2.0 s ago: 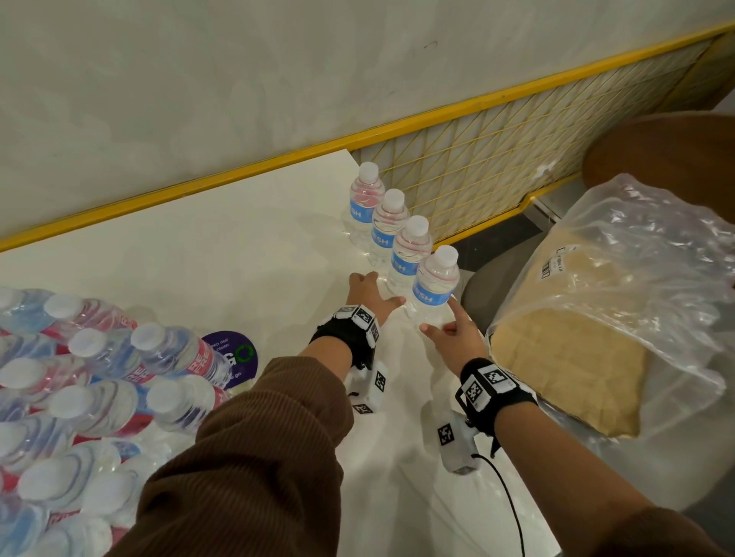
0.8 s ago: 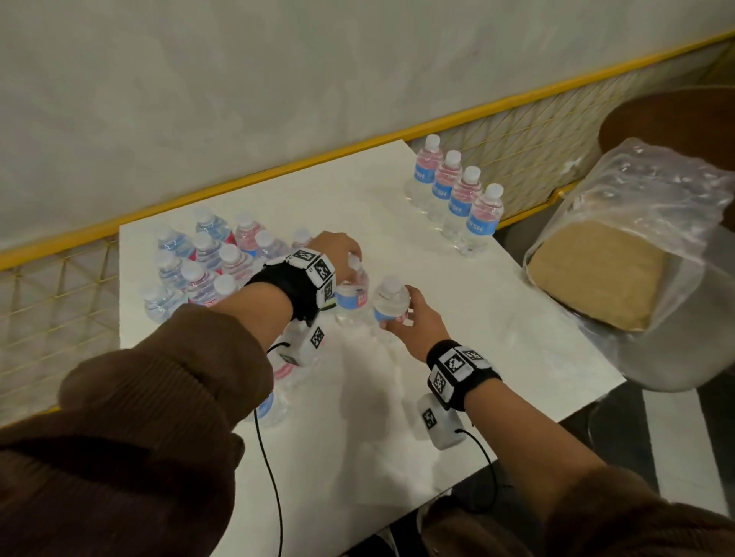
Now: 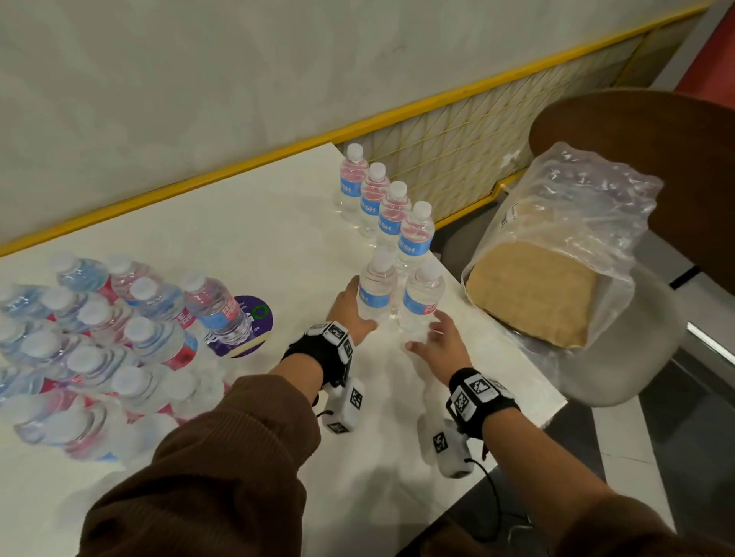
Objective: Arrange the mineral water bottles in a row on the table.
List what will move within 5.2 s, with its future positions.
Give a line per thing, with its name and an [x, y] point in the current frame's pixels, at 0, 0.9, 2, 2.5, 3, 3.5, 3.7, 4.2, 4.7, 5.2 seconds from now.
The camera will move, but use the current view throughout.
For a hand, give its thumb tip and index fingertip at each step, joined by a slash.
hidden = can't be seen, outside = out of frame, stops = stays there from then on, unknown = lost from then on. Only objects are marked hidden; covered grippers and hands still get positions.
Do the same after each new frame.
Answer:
small water bottle with blue and pink label: [376, 288] [437, 267] [436, 265] stops
small water bottle with blue and pink label: [420, 297] [468, 288] [467, 286] [462, 288] stops
small water bottle with blue and pink label: hidden hidden hidden hidden hidden hidden hidden [142, 473] [261, 378] [343, 292]
small water bottle with blue and pink label: hidden hidden hidden hidden hidden hidden [186, 418] [219, 410] [349, 348] [385, 307]
left hand: [381, 326]/[359, 281] [437, 297]/[419, 287] [437, 292]/[415, 280] [434, 293]/[414, 284] [424, 299]/[401, 278] [271, 317]/[268, 298] [210, 382]/[215, 347] [142, 464]/[162, 419] [275, 348]/[280, 336] [364, 272]/[338, 253]
right hand: [406, 343]/[435, 312] [452, 312]/[476, 290] [450, 306]/[478, 287] [441, 306]/[472, 291] [441, 315]/[469, 296] [321, 380]/[333, 367] [230, 447]/[240, 397] [221, 410]/[236, 351] [351, 347]/[363, 301] [378, 331]/[413, 297]

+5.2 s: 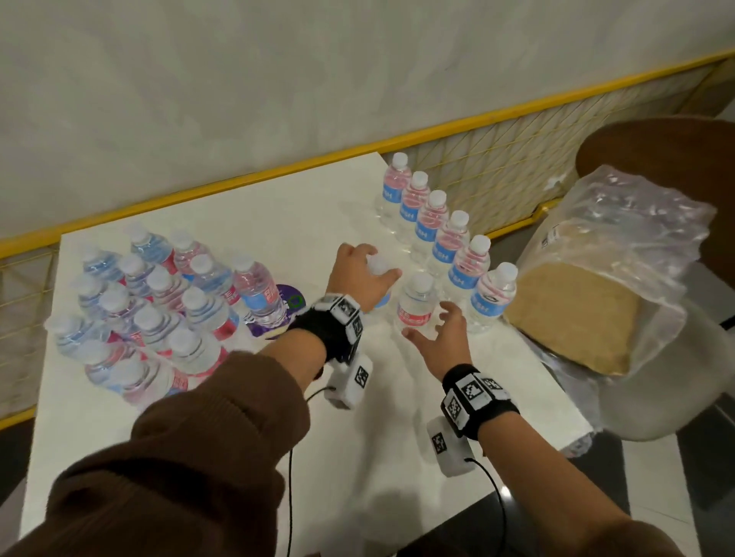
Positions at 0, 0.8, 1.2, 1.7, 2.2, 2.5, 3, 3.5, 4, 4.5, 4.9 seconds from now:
small water bottle with blue and pink label: [377, 287] [362, 221] [362, 205] [366, 197] stops
small water bottle with blue and pink label: [415, 307] [387, 238] [383, 222] [385, 218] stops
small water bottle with blue and pink label: [258, 292] [258, 292] [258, 292] [258, 292] [258, 292] [258, 292] [258, 292] [258, 292] [266, 296] [273, 302] [325, 328]
left hand: [398, 270]/[376, 251] [371, 246]/[358, 231] [369, 233]/[361, 223] [369, 227]/[363, 214] [374, 224]/[366, 209] [375, 224]/[366, 211] [370, 229]/[354, 209] [341, 238]/[335, 226] [292, 256]/[298, 228] [264, 278]/[281, 266] [212, 311]/[224, 292]
right hand: [405, 329]/[442, 302] [377, 266]/[401, 249] [385, 250]/[400, 243] [382, 244]/[404, 240] [382, 242]/[404, 238] [385, 242]/[404, 239] [386, 243]/[410, 238] [371, 265]/[398, 244] [356, 272]/[381, 245] [271, 321]/[302, 274] [300, 336]/[322, 298]

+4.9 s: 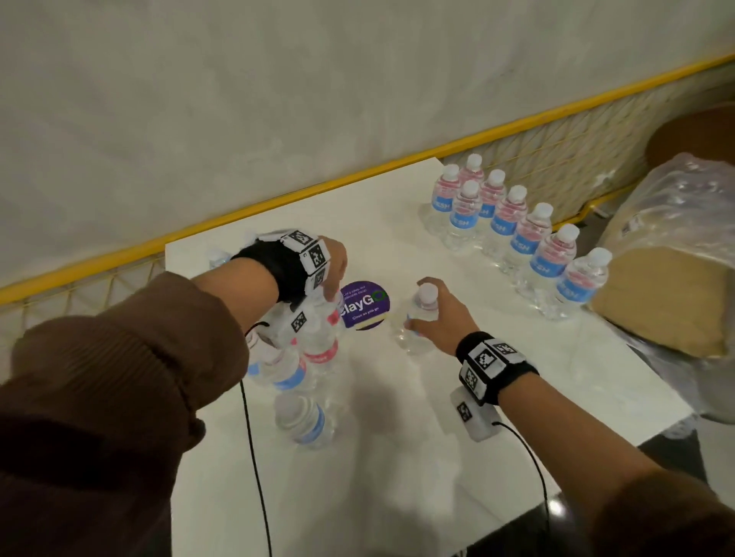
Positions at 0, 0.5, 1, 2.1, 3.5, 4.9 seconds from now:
small water bottle with blue and pink label: [421, 316] [449, 310] [489, 257] [486, 227] [496, 222] [496, 222]
small water bottle with blue and pink label: [326, 304] [368, 311] [437, 279] [438, 268] [514, 249] [513, 243]
small water bottle with blue and pink label: hidden hidden [324, 279] [324, 279] [407, 280] [448, 281]
left hand: [330, 299]/[338, 282] [381, 284]/[378, 275] [444, 286]/[437, 258] [442, 278]/[431, 253] [408, 265]/[401, 260] [462, 274]/[451, 257]
right hand: [404, 322]/[419, 288] [458, 294]/[457, 279] [504, 237]/[489, 225] [492, 205]/[481, 199] [518, 240]/[506, 232] [515, 230]/[522, 219]

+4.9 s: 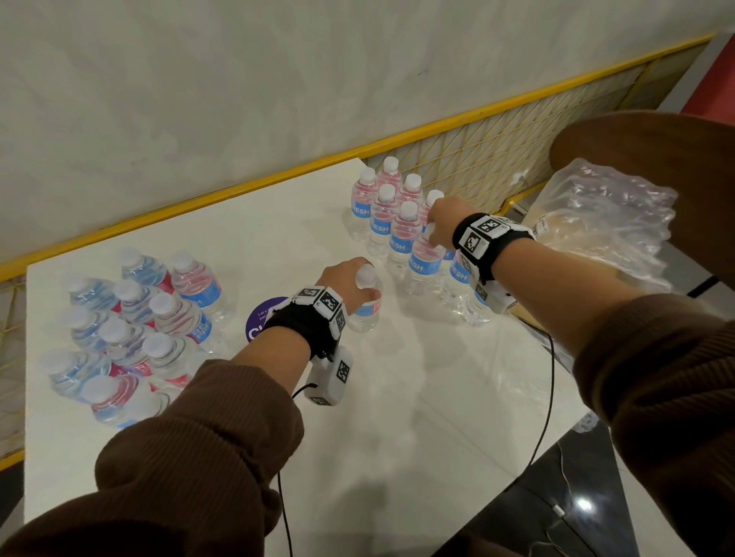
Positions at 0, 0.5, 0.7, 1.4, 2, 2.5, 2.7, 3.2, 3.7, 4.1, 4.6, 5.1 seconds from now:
small water bottle with blue and pink label: [365, 297] [359, 300] [358, 304] [434, 311] [457, 306] [458, 296] [457, 294] [458, 294] [466, 296] stops
small water bottle with blue and pink label: [199, 285] [199, 285] [199, 285] [258, 308] [366, 319] [366, 320] [365, 319] [365, 319] [364, 324] [362, 321] [422, 329] [483, 335]
small water bottle with blue and pink label: [183, 320] [183, 320] [183, 320] [183, 320] [183, 320] [183, 320] [183, 320] [183, 320] [183, 320] [189, 321] [196, 322] [368, 331]
left hand: [379, 289]/[369, 270] [368, 301]/[358, 267] [287, 255]/[293, 236] [244, 288]/[245, 277] [375, 308]/[375, 289] [377, 310]/[373, 288] [375, 310]/[373, 287] [375, 311]/[372, 288] [384, 311]/[369, 285] [336, 306]/[332, 270] [193, 318]/[189, 300] [363, 305]/[358, 295]
right hand: [431, 239]/[438, 227] [371, 256]/[364, 235] [339, 286]/[340, 260] [447, 279]/[430, 270] [465, 282]/[458, 265] [449, 268]/[467, 258] [449, 262]/[468, 252] [454, 261]/[469, 252] [429, 266]/[429, 232] [354, 336]/[355, 293] [409, 339]/[413, 288] [483, 333]/[483, 296]

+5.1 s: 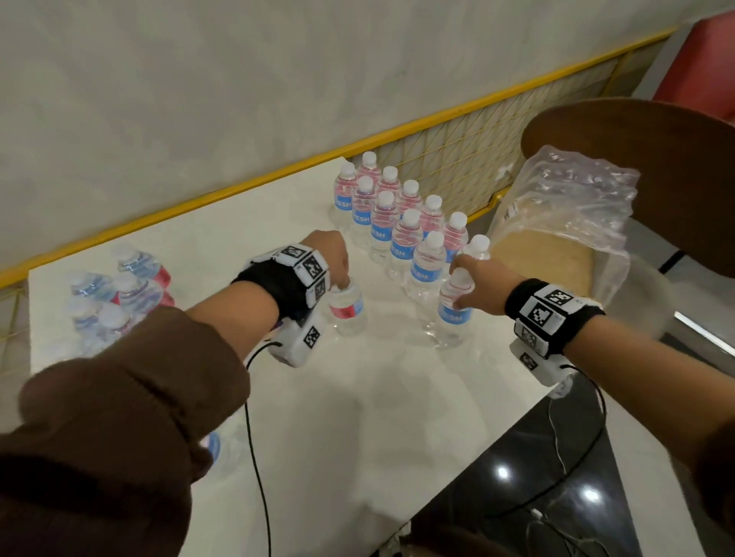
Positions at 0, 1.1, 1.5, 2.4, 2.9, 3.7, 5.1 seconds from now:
small water bottle with blue and pink label: [454, 306] [446, 287] stops
small water bottle with blue and pink label: [346, 304] [364, 294] [319, 287] [289, 301] [305, 290] [297, 266] [354, 246]
small water bottle with blue and pink label: [211, 448] [211, 448] [211, 448] [267, 420] [368, 292] [327, 211] [327, 213]
left hand: [343, 284]/[339, 276] [369, 282]/[370, 264] [324, 283]/[322, 264] [293, 277]/[292, 262] [322, 284]/[309, 270] [311, 258]/[301, 247] [328, 231]/[312, 217]
right hand: [455, 305]/[455, 272] [458, 266]/[456, 254] [325, 367]/[311, 356] [261, 415]/[258, 389] [369, 277]/[364, 262] [313, 194]/[330, 184] [341, 273]/[369, 252]

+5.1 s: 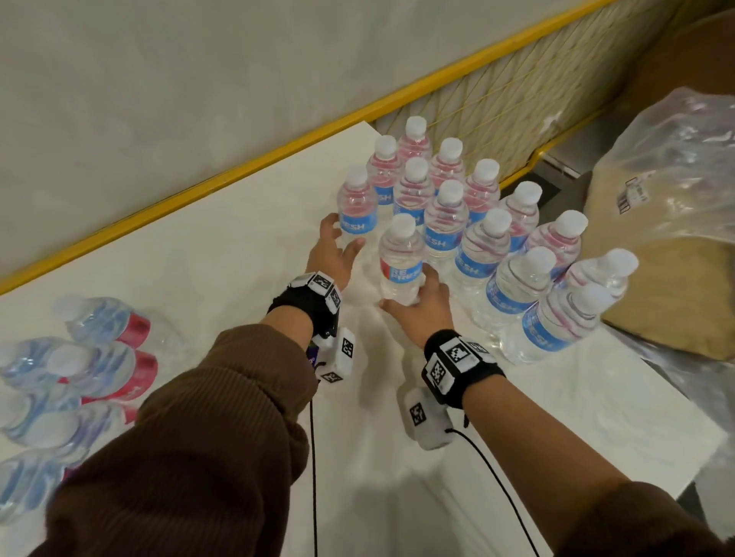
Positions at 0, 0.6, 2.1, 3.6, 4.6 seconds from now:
small water bottle with blue and pink label: [401, 261] [393, 253] [386, 228] [381, 226] hidden
left hand: [361, 237]/[337, 216] [355, 241]/[335, 221] [353, 236]/[334, 222] [362, 249]/[338, 235] outside/[148, 498]
right hand: [384, 298]/[420, 263] [382, 289]/[410, 262] [387, 268]/[409, 248] [385, 285]/[410, 261] [181, 534]/[213, 441]

